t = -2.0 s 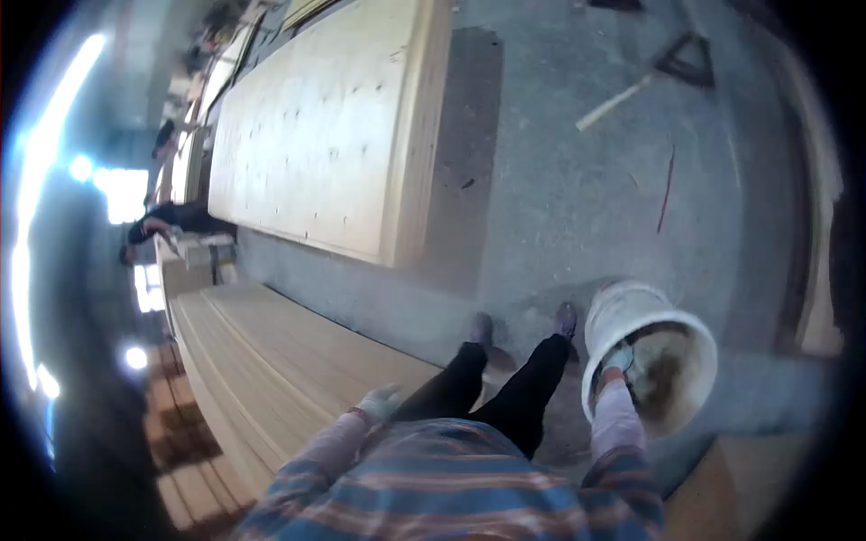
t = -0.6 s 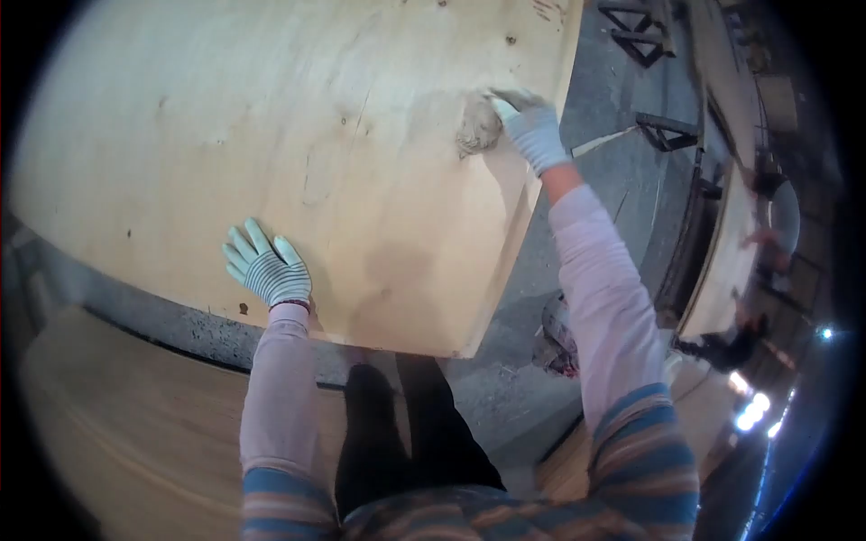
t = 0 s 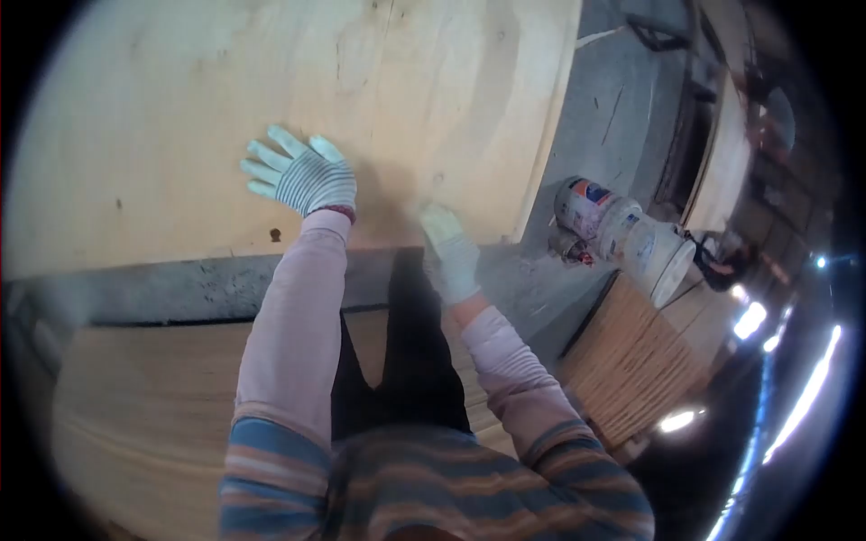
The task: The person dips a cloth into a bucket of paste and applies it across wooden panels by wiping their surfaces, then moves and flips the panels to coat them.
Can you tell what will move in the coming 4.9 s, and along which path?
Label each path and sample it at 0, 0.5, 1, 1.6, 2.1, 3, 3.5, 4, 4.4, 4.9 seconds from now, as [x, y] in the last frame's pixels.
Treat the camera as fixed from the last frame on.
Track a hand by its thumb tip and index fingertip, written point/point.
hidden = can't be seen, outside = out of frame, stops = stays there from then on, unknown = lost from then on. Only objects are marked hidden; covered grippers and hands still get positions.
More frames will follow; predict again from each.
putty scraper loaded with paste: [430, 214] outside outside outside outside [289, 166] [213, 216] [131, 256] hidden outside
left hand: [314, 136]/[275, 122] outside outside outside outside [141, 157]/[117, 140] [92, 169]/[76, 151] [88, 164]/[77, 138] unknown
right hand: [432, 232]/[424, 211] outside outside outside outside [302, 191]/[289, 163] [211, 223]/[218, 201] [134, 265]/[134, 251] unknown

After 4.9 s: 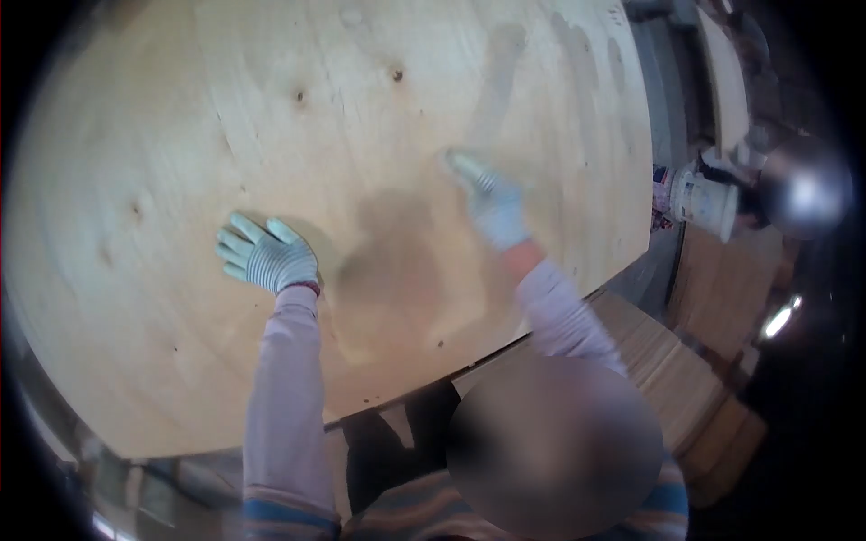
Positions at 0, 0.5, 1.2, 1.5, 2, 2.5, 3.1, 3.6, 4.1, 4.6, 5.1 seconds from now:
putty scraper loaded with paste: [453, 162] [301, 262] [349, 400] [349, 430] [253, 430] [145, 406] [69, 321] [123, 229] [102, 377] [129, 400] [180, 472]
left hand: [269, 221]/[233, 216] [185, 329]/[163, 335] [188, 331]/[163, 337] [185, 398]/[167, 395] [184, 401]/[166, 402] [102, 368]/[89, 364] [101, 371]/[89, 366] [104, 366]/[91, 362] [103, 375]/[90, 371] [127, 418]/[117, 417] [126, 433]/[115, 427]
right hand: [463, 179]/[453, 160] [306, 246]/[290, 230] [353, 401]/[342, 396] [350, 432]/[348, 421] [259, 434]/[247, 428] [144, 409]/[140, 394] [71, 328]/[68, 318] [115, 225]/[122, 210] [96, 377]/[99, 364] [136, 407]/[130, 401] [182, 474]/[180, 467]

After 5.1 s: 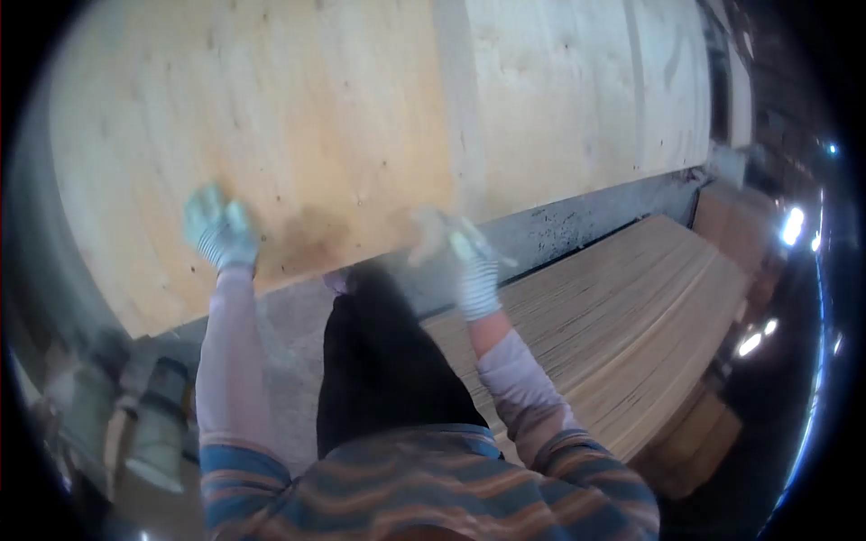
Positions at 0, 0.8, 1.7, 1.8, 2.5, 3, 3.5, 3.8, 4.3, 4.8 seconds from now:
putty scraper loaded with paste: [438, 234] [341, 237] [174, 305] [153, 275] [99, 198] [158, 328] [165, 334] [232, 491] outside outside
left hand: [233, 202]/[206, 187] [210, 224]/[183, 213] [103, 288]/[101, 289] [93, 272]/[105, 273] [94, 271]/[104, 273] [92, 267]/[101, 268] [94, 262]/[101, 259] [133, 364]/[140, 348] [374, 512]/[381, 500] [543, 531]/[551, 530]
right hand: [452, 233]/[453, 216] [353, 255]/[350, 231] [184, 317]/[169, 298] [151, 275]/[157, 259] [107, 199]/[97, 194] [151, 328]/[159, 314] [172, 346]/[163, 334] [242, 491]/[237, 480] outside outside

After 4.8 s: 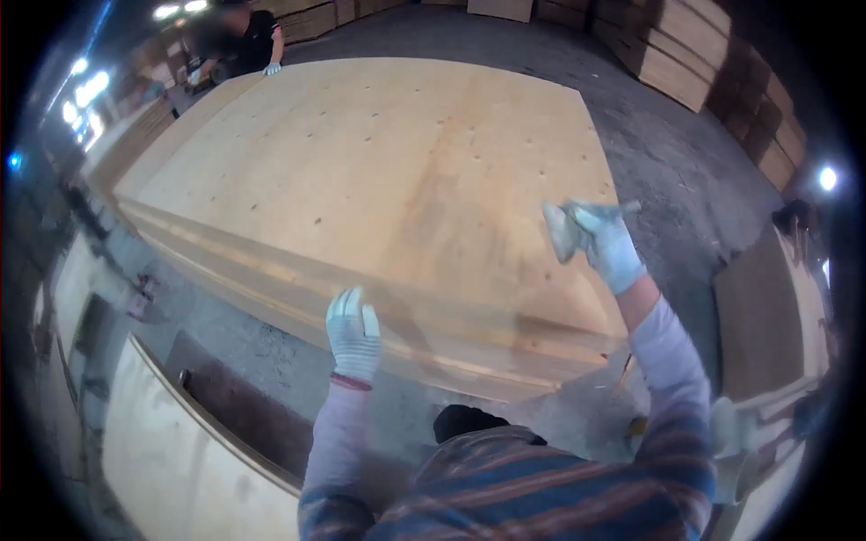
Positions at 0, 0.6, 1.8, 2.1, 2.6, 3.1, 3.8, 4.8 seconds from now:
putty scraper loaded with paste: [568, 227] [440, 118] [387, 119] [348, 125] [306, 201] [257, 126] [268, 138] [175, 206]
left hand: [369, 309]/[358, 290] [353, 222]/[348, 204] [237, 207]/[240, 194] [234, 205]/[238, 192] [184, 198]/[185, 187] [190, 194]/[193, 184] [182, 202]/[190, 189] [149, 196]/[151, 186]
right hand: [578, 210]/[567, 203] [430, 112]/[439, 116] [389, 109]/[397, 108] [339, 125]/[354, 120] [302, 198]/[314, 199] [259, 116]/[263, 115] [268, 126]/[278, 124] [172, 211]/[175, 203]

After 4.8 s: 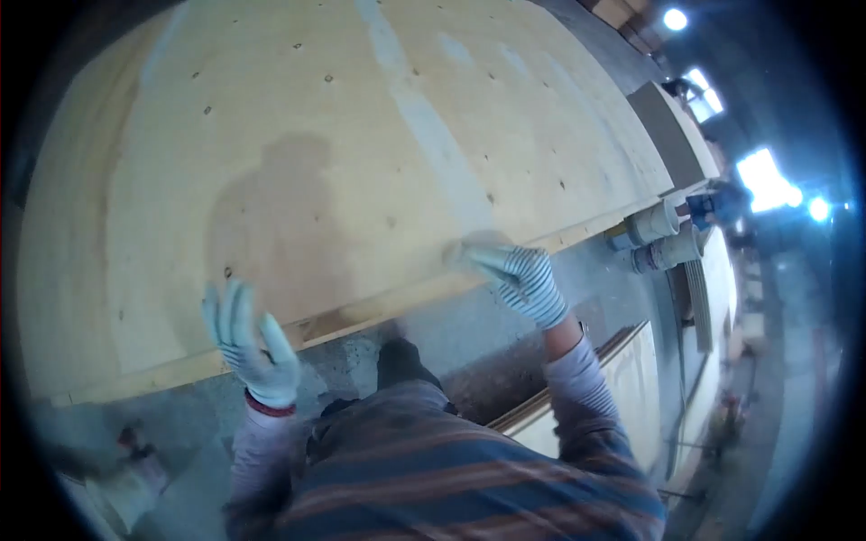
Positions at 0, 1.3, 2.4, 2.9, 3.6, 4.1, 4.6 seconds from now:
putty scraper loaded with paste: [463, 254] [202, 206] [166, 34] [95, 154] [55, 369] [56, 406] hidden
left hand: [265, 315]/[251, 283] [94, 339]/[85, 315] [91, 345]/[80, 324] [91, 350]/[78, 325] unknown
right hand: [482, 263]/[473, 246] [206, 169]/[208, 164] [164, 26]/[165, 28] [97, 152]/[97, 149] [47, 360]/[49, 348] [46, 391]/[46, 375] unknown

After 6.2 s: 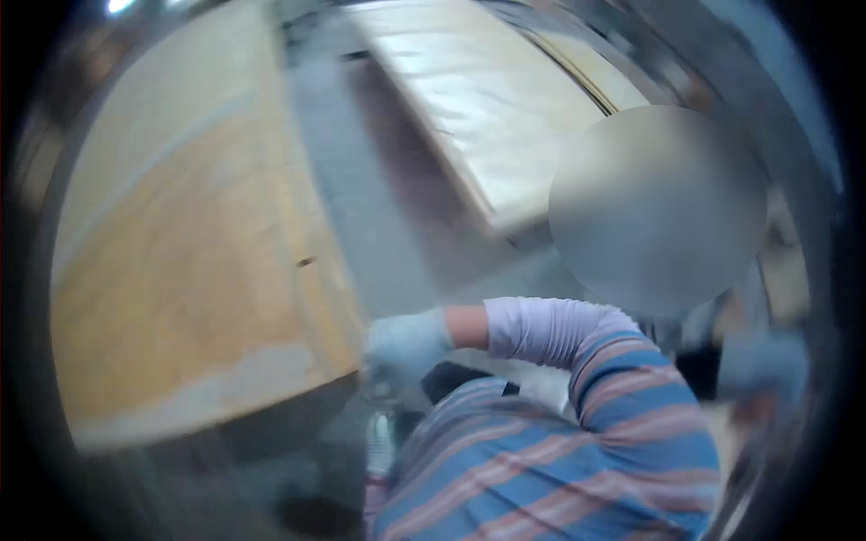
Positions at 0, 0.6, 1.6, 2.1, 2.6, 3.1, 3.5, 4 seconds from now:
putty scraper loaded with paste: [375, 379] [564, 414] hidden hidden hidden [571, 419] stops
large plywood sheet with brown streaks: [169, 176] [169, 176] [230, 108] [313, 32] outside [529, 41] [540, 83] [559, 116]
left hand: [378, 416]/[385, 409] [423, 405]/[420, 398] [350, 311]/[382, 330] [158, 326]/[151, 347] outside [431, 86]/[411, 71] [414, 218]/[400, 212] [460, 287]/[463, 281]
right hand: [388, 379]/[371, 376] [564, 370]/[562, 364] [446, 253]/[461, 270] [512, 175]/[509, 200] [430, 233]/[419, 257] [454, 214]/[431, 224] [442, 229]/[425, 236] [516, 325]/[504, 329]

